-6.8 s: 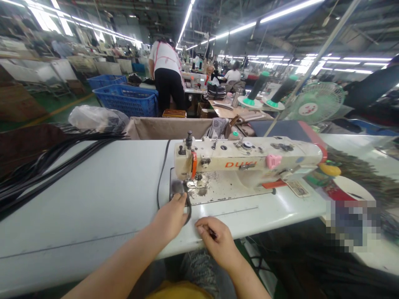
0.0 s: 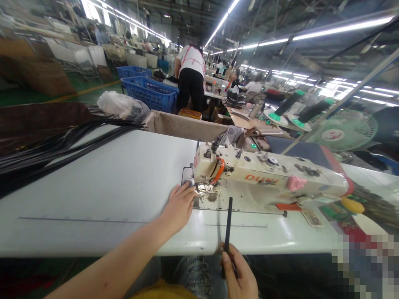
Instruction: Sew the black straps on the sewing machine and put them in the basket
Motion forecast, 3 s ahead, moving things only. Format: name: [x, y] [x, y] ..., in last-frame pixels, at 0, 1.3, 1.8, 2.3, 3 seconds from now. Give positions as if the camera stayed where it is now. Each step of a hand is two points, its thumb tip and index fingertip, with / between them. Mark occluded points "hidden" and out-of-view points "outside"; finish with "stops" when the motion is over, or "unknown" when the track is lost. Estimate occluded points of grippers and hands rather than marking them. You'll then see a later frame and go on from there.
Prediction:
black strap: [198, 147] hidden hidden hidden [146, 173]
black strap: [228, 227] [198, 211] [197, 210] [199, 210] [197, 196]
small thread snips: [234, 267] [206, 237] [204, 233] [211, 231] [177, 209]
right hand: [224, 255]/[221, 244] [201, 232]/[199, 216] [200, 229]/[198, 213] [207, 228]/[205, 215] [177, 200]/[172, 211]

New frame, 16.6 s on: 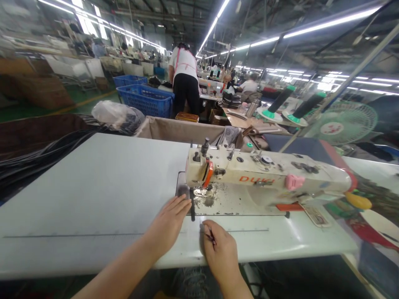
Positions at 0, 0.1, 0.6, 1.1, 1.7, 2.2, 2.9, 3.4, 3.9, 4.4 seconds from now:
black strap: [193, 205] [192, 202] [191, 145] [191, 145] [191, 145] [192, 146] [166, 157] [157, 166] [164, 173] [173, 174]
left hand: [179, 215]/[192, 205] [178, 215]/[192, 204] [184, 212]/[192, 201] [179, 206]/[193, 197] [184, 199]/[191, 192] [194, 181]/[200, 176] [184, 187]/[187, 188] [181, 193]/[185, 193] [186, 206]/[189, 201] [187, 210]/[190, 199]

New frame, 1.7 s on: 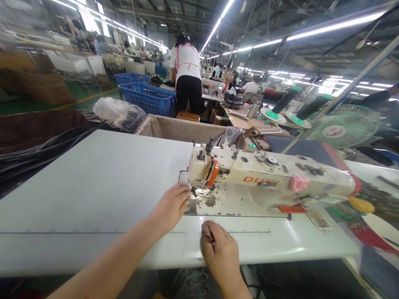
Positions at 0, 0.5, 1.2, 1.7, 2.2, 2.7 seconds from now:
black strap: [193, 145] [194, 146] [168, 156] [159, 164] [166, 172] [174, 173]
left hand: [185, 199]/[193, 192] [196, 180]/[202, 176] [185, 186]/[188, 187] [182, 193]/[187, 193] [187, 205]/[190, 200] [188, 210]/[192, 198]

